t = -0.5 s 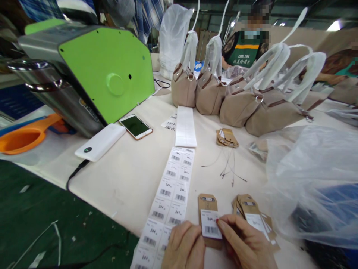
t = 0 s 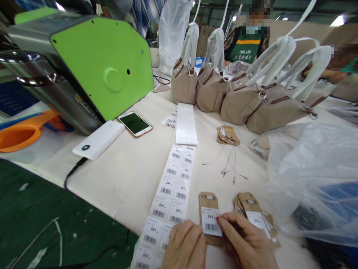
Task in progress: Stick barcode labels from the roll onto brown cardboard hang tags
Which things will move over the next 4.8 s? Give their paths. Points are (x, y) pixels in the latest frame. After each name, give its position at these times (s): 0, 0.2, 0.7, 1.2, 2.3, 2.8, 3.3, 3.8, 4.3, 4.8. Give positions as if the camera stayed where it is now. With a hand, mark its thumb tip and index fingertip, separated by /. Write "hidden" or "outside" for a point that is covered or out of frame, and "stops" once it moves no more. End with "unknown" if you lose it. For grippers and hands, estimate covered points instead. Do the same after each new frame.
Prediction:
left hand: (201, 240)/(205, 236) (201, 240)/(204, 237) (201, 240)/(204, 237) (201, 241)/(203, 237) (198, 244)/(206, 237) (197, 249)/(206, 239) (200, 247)/(206, 238) (194, 248)/(204, 236) stops
right hand: (218, 216)/(217, 227) (218, 216)/(217, 227) (218, 216)/(217, 226) (217, 218)/(216, 227) (217, 217)/(221, 217) (212, 239)/(203, 216) (218, 241)/(213, 219) (214, 233)/(203, 212) (224, 249)/(213, 225) (229, 241)/(226, 218)

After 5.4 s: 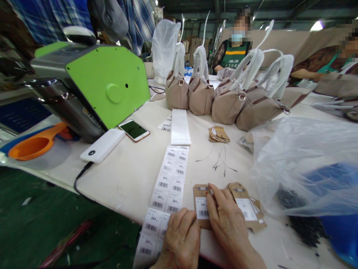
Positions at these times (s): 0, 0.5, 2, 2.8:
white barcode label: (203, 208) (203, 208) (224, 212) (248, 210)
brown cardboard hang tag: (203, 206) (203, 206) (225, 209) (250, 210)
right hand: (212, 194)/(209, 186) (209, 190)/(205, 183) (227, 211)/(226, 214) (247, 224)/(247, 209)

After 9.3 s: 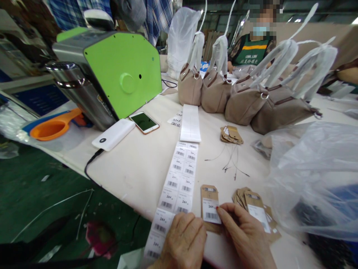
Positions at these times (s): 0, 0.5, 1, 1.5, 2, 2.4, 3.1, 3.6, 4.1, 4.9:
right hand: (217, 208)/(217, 215) (218, 207)/(218, 214) (218, 207)/(217, 215) (216, 208)/(216, 213) (216, 208)/(217, 213) (220, 217)/(217, 208) (218, 224)/(205, 198) (221, 235)/(212, 213) (221, 240)/(218, 218) (218, 197)/(215, 188)

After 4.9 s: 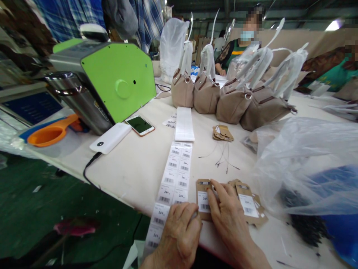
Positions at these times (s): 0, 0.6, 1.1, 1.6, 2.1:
white barcode label: (204, 202) (212, 201) (239, 200) stops
brown cardboard hang tag: (205, 200) (212, 198) (238, 198) stops
left hand: (192, 223)/(201, 221) (195, 222)/(203, 217) (189, 228)/(198, 217) (156, 242)/(153, 229) outside/(165, 265)
right hand: (212, 189)/(209, 181) (212, 197)/(213, 194) (234, 211)/(237, 197) (185, 237)/(180, 224) (166, 253)/(158, 243)

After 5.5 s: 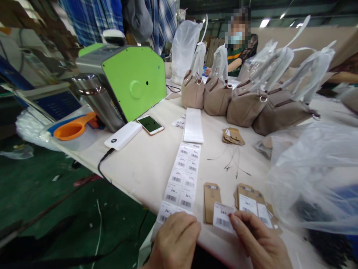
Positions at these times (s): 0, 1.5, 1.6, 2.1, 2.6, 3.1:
white barcode label: (224, 217) (214, 206) stops
left hand: (188, 231)/(200, 229) (202, 224)/(209, 219) (203, 224)/(209, 219) (203, 223)/(208, 220) stops
right hand: (234, 212)/(232, 221) (219, 201)/(220, 212) (219, 201)/(220, 213) (219, 202)/(219, 213) (219, 203)/(219, 214) (218, 202)/(217, 211)

